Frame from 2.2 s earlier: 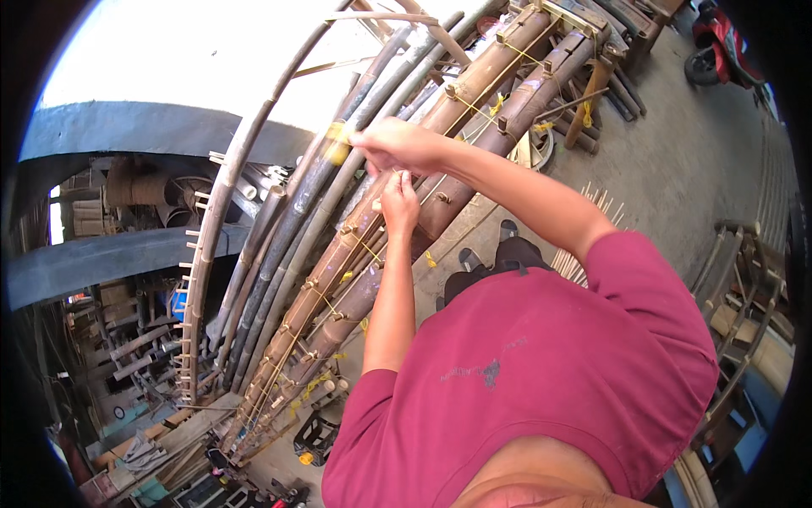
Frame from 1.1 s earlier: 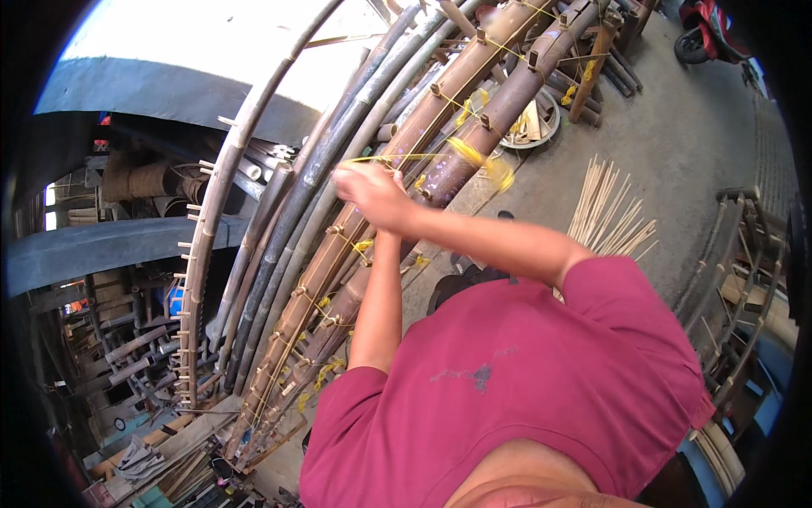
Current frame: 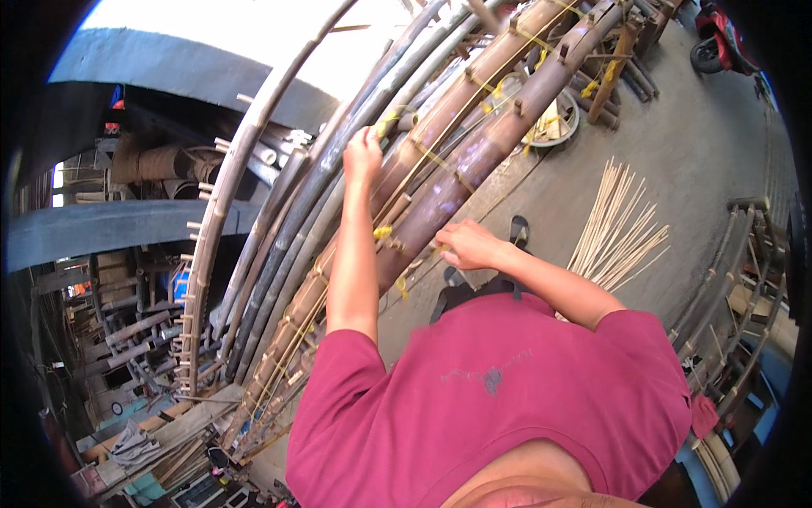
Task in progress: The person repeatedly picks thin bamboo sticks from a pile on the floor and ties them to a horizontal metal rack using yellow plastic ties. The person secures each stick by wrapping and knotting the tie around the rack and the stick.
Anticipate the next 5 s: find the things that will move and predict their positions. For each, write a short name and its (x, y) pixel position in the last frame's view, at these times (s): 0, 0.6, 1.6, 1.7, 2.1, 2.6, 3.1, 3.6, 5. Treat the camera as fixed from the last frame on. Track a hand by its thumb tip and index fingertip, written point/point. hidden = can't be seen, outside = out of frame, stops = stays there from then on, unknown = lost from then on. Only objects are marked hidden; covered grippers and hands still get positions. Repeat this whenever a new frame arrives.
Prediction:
yellow twine bundle: (382, 234) (274, 246) (365, 192) (269, 212) (341, 179) (271, 177) (298, 197) (324, 216) hidden
yellow twine bundle: hidden hidden hidden hidden (411, 122) (365, 167) (433, 258) stops
yellow twine bundle: hidden hidden hidden hidden hidden hidden hidden (239, 215) (295, 196)
left hand: (371, 132)/(369, 129) (376, 210)/(382, 206) (315, 153)/(325, 153) (312, 157)/(323, 157) (276, 172)/(290, 170) (293, 138)/(302, 136) (319, 192)/(319, 182) (336, 273)/(336, 264) (311, 220)/(315, 219)
right hand: (445, 255)/(444, 248) (335, 187)/(357, 181) (382, 245)/(384, 239) (378, 202)/(380, 198) (381, 191)/(382, 188) (358, 158)/(355, 150) (372, 329)/(380, 330) (265, 279)/(270, 283) (358, 358)/(374, 354)

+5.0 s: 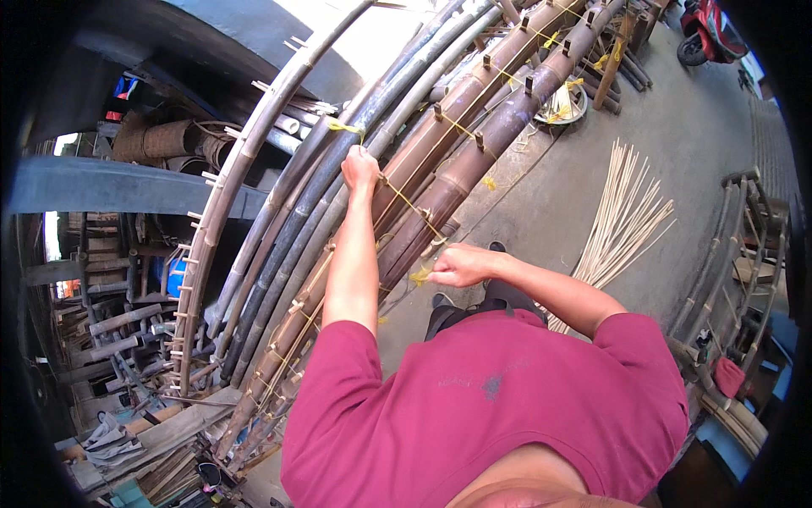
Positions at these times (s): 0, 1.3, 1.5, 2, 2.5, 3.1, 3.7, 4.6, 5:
yellow twine bundle: (345, 127) (409, 207) (409, 207) hidden hidden hidden hidden hidden hidden
yellow twine bundle: hidden (280, 264) (408, 341) (335, 323) (257, 299) (306, 272) hidden hidden hidden
yellow twine bundle: hidden hidden hidden hidden hidden hidden hidden (202, 288) (379, 338)
left hand: (363, 149)/(364, 151) (350, 253)/(354, 247) (351, 253)/(354, 253) (312, 220)/(313, 217) (322, 307)/(318, 302) (319, 310)/(319, 301) (315, 309)/(319, 304) (315, 310)/(321, 306) (293, 303)/(301, 298)
right hand: (436, 279)/(452, 277) (302, 238)/(319, 239) (379, 318)/(394, 314) (390, 317)/(390, 311) (265, 351)/(270, 353) (272, 365)/(288, 351) (263, 306)/(277, 303) (228, 289)/(238, 302) (359, 371)/(370, 367)

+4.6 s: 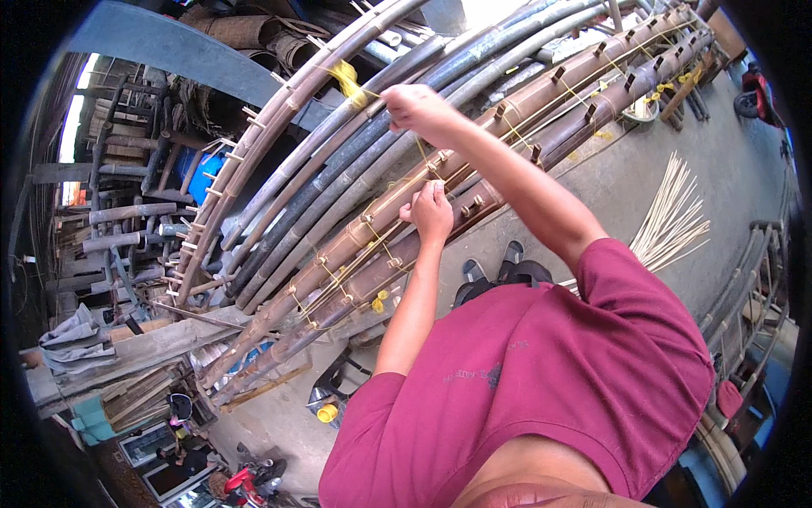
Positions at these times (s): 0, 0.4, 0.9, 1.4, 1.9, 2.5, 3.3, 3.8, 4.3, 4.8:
yellow twine bundle: (348, 81) (497, 240) (430, 268) hidden hidden hidden hidden hidden hidden hidden
yellow twine bundle: hidden hidden hidden (476, 312) (436, 320) (378, 331) (389, 326) (389, 326) hidden hidden
yellow twine bundle: hidden hidden hidden hidden hidden hidden hidden (352, 305) (355, 319) (350, 344)
left hand: (438, 185)/(441, 186) (426, 164)/(433, 163) (375, 168)/(375, 176) (389, 237)/(389, 231) (395, 234)/(396, 225) (379, 233)/(385, 232) (321, 235)/(323, 231) (338, 273)/(339, 266) stops
right hand: (388, 94)/(394, 114) (464, 275)/(474, 274) (448, 278)/(447, 270) (428, 247)/(421, 250) (298, 189)/(307, 218) (354, 289)/(380, 288) (372, 317)/(371, 314) (394, 325)/(390, 333) (390, 338)/(387, 346) (392, 339)/(389, 346)

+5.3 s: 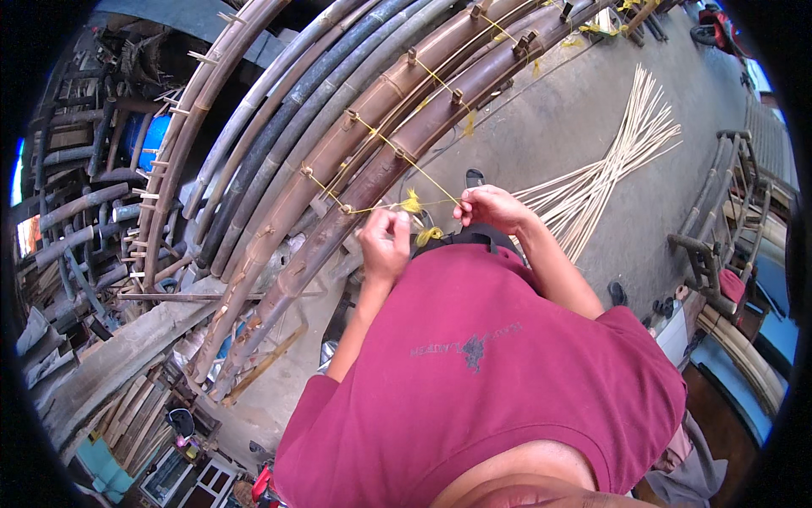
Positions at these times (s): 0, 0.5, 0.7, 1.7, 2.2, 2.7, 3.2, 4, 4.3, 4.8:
yellow twine bundle: (411, 203) (406, 200) (405, 212) (222, 157) (273, 102) (318, 65) (349, 139) hidden hidden hidden
yellow twine bundle: hidden hidden hidden hidden hidden hidden (392, 209) (410, 152) (439, 165) (436, 209)
left hand: (404, 213)/(399, 224) (429, 207)/(421, 192) (405, 253)/(409, 247) (374, 135)/(365, 132) (368, 123)/(368, 124) (300, 115)/(297, 111) (340, 191)/(335, 188) (329, 188)/(332, 185) stops
right hand: (464, 197)/(466, 210) (436, 213)/(448, 220) (461, 172)/(468, 184) (275, 131)/(302, 123) (396, 200)/(411, 202) (406, 200)/(407, 192) (273, 216)/(274, 222) (429, 166)/(426, 176) (453, 190)/(450, 203) (453, 212)/(455, 223)

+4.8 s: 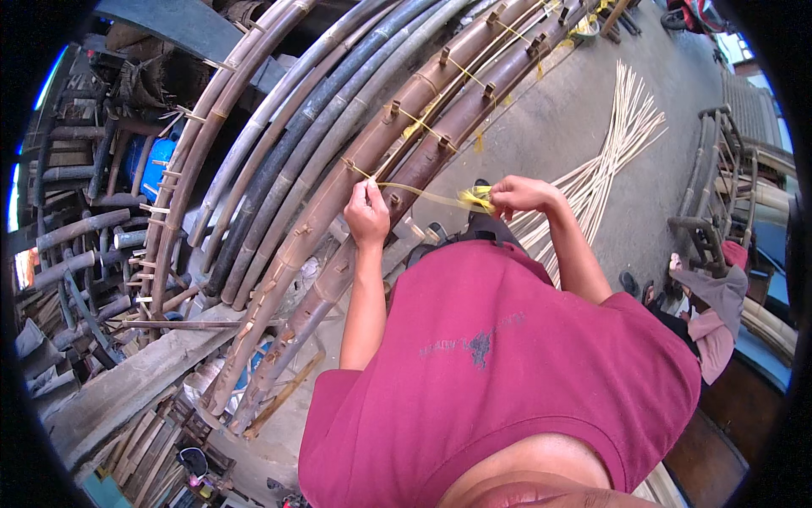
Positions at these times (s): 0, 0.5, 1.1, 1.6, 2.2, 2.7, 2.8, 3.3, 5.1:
thin bamboo stick: hidden hidden hidden hidden hidden hidden hidden (588, 187) (720, 126)
yellow twine bundle: (477, 198) (472, 178) (252, 194) (274, 239) (427, 231) hidden hidden hidden hidden
left hand: (371, 184)/(373, 183) (371, 184)/(373, 182) (370, 183)/(371, 181) (380, 189)/(372, 185) (320, 134)/(324, 137) (431, 62)/(421, 56) (503, 56)/(493, 49) (546, 141)/(536, 137) (610, 86)/(602, 86)
right hand: (494, 200)/(496, 210) (485, 185)/(488, 194) (279, 157)/(298, 160) (343, 161)/(381, 184) (423, 251)/(430, 251) (519, 190)/(517, 193) (534, 185)/(531, 188) (589, 179)/(585, 182) (713, 132)/(713, 134)

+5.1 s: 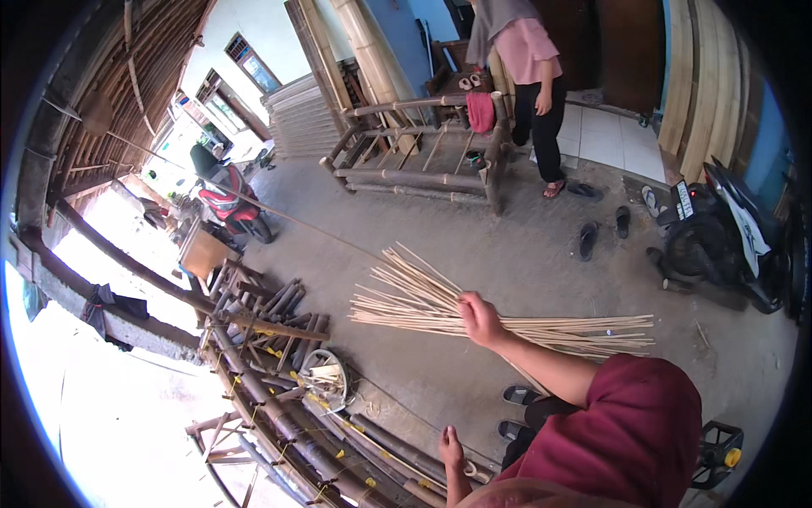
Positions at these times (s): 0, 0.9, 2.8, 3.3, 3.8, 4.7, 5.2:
thin bamboo stick: (438, 287) outside (244, 389) (239, 390) (210, 371) (233, 393) (234, 392)
left hand: (449, 426)/(447, 424) outside (244, 374)/(243, 378) (230, 371)/(226, 375) (223, 367)/(229, 369) (230, 372)/(232, 376) (233, 372)/(235, 374)
right hand: (460, 306)/(461, 301) outside (421, 320)/(427, 323) (340, 282)/(345, 283) (198, 339)/(200, 342) (241, 353)/(244, 356) (208, 388)/(215, 389)

